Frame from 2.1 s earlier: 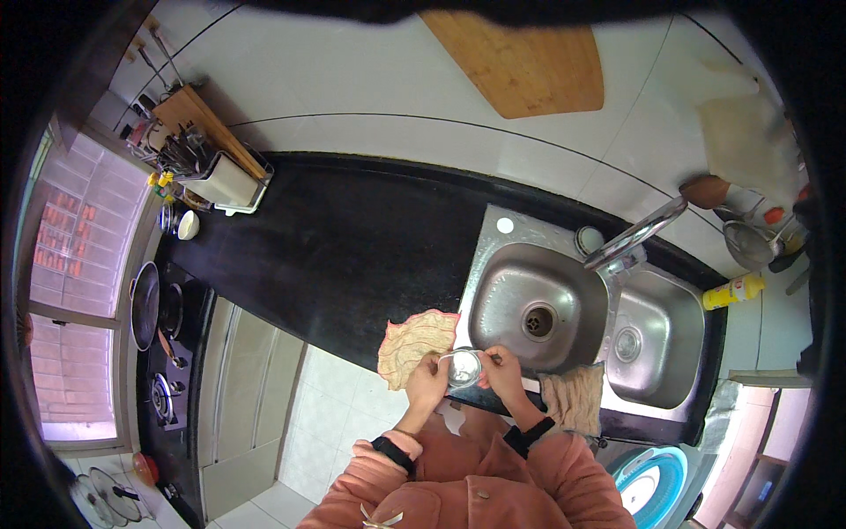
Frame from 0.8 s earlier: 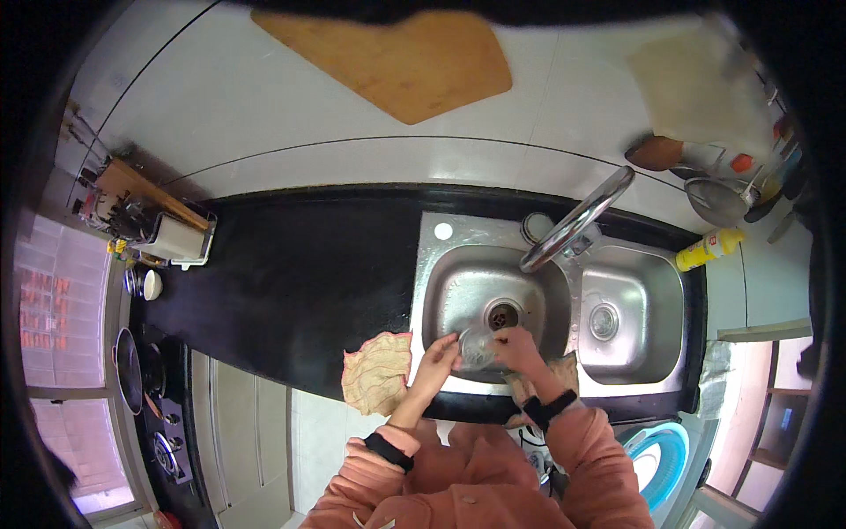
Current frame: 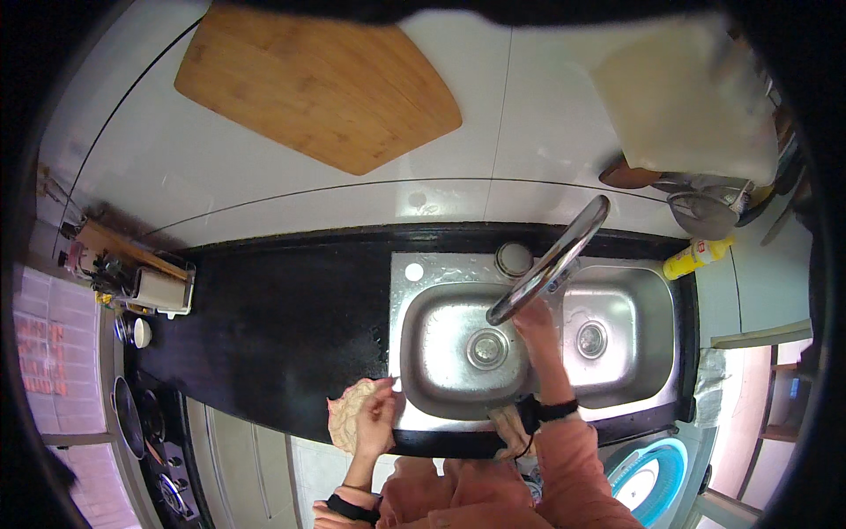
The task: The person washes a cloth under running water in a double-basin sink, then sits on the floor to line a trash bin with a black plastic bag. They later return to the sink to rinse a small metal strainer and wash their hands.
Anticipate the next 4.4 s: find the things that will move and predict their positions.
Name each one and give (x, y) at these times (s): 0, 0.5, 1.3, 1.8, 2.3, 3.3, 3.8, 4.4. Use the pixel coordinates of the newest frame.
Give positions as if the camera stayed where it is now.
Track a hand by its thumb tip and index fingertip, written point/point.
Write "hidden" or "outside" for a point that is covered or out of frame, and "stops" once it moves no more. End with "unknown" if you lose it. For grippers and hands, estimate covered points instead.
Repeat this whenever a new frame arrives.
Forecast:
beige cloth with pink edging: (352, 413) (369, 407) hidden hidden hidden (381, 421) (492, 326) (478, 339)
left hand: (390, 403)/(388, 392) (370, 411)/(349, 393) (505, 336)/(503, 338) (472, 289)/(474, 299) (483, 345)/(476, 335) (391, 407)/(376, 405) (502, 310)/(501, 308) (467, 312)/(476, 314)
right hand: (521, 316)/(522, 303) (482, 303)/(476, 299) (468, 344)/(480, 324) (460, 303)/(452, 299) (472, 316)/(469, 315) (498, 304)/(500, 295) (510, 313)/(496, 312) (470, 312)/(472, 318)

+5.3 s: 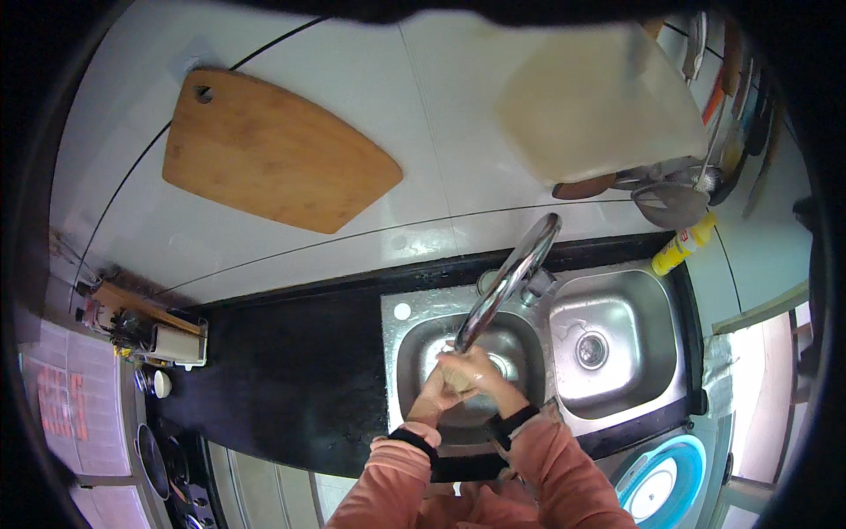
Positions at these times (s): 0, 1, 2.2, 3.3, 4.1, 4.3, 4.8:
beige cloth with pink edging: (457, 376) (437, 370) (445, 371) (475, 357) (481, 402) (470, 385) (482, 400)
left hand: (449, 355)/(463, 362) (425, 346)/(435, 342) (447, 349)/(457, 351) (454, 348)/(463, 347) (471, 385)/(485, 383) (488, 393)/(490, 392) (482, 412)/(471, 402)
right hand: (439, 360)/(443, 359) (427, 359)/(435, 364) (434, 356)/(442, 357) (502, 344)/(505, 333) (471, 366)/(454, 365) (452, 359)/(455, 376) (475, 379)/(478, 387)

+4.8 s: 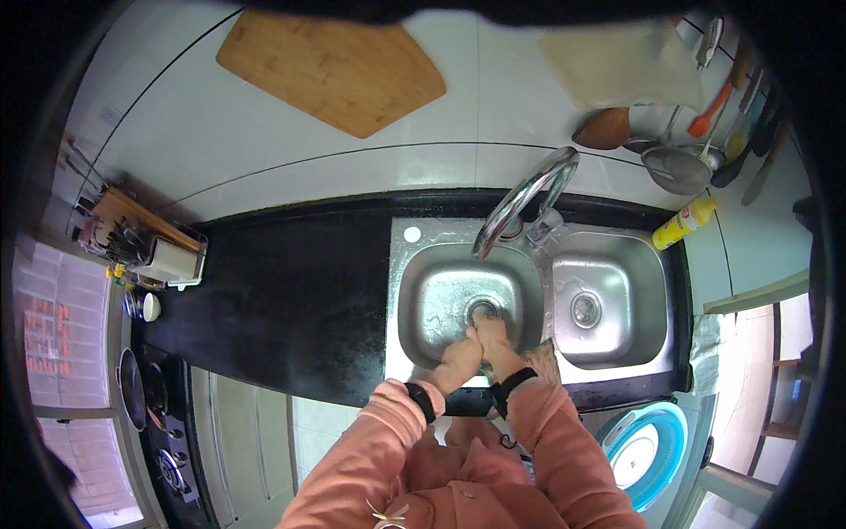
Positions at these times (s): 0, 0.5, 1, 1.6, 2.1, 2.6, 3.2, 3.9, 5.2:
beige cloth with pink edging: (477, 339) (475, 351) (449, 383) (390, 431) (430, 429) (457, 403) (489, 388) (505, 391) (461, 431)
tan striped dishcloth: (542, 364) (542, 364) (542, 364) (542, 364) (542, 364) (542, 364) (604, 377) (586, 381) (539, 443)
left hand: (476, 350)/(466, 338) (473, 356)/(468, 347) (472, 379)/(460, 358) (409, 368)/(420, 376) (391, 384)/(396, 387) (438, 400)/(447, 383) (499, 418)/(515, 391) (499, 416)/(506, 380) outside
right hand: (472, 317)/(474, 326) (478, 321)/(478, 338) (465, 347)/(472, 350) (441, 411)/(440, 392) (498, 407)/(496, 392) (501, 381)/(520, 362) (579, 359)/(612, 358) (545, 384)/(580, 368) (468, 447)/(474, 423)

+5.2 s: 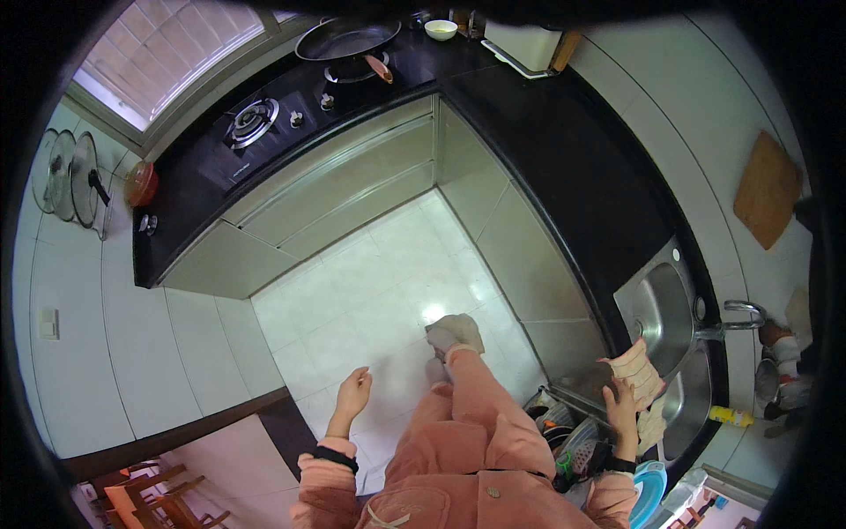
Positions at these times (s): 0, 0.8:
left hand: (367, 376)/(365, 369) (341, 404)/(338, 399)
right hand: (606, 389)/(614, 378) (587, 349)/(592, 341)

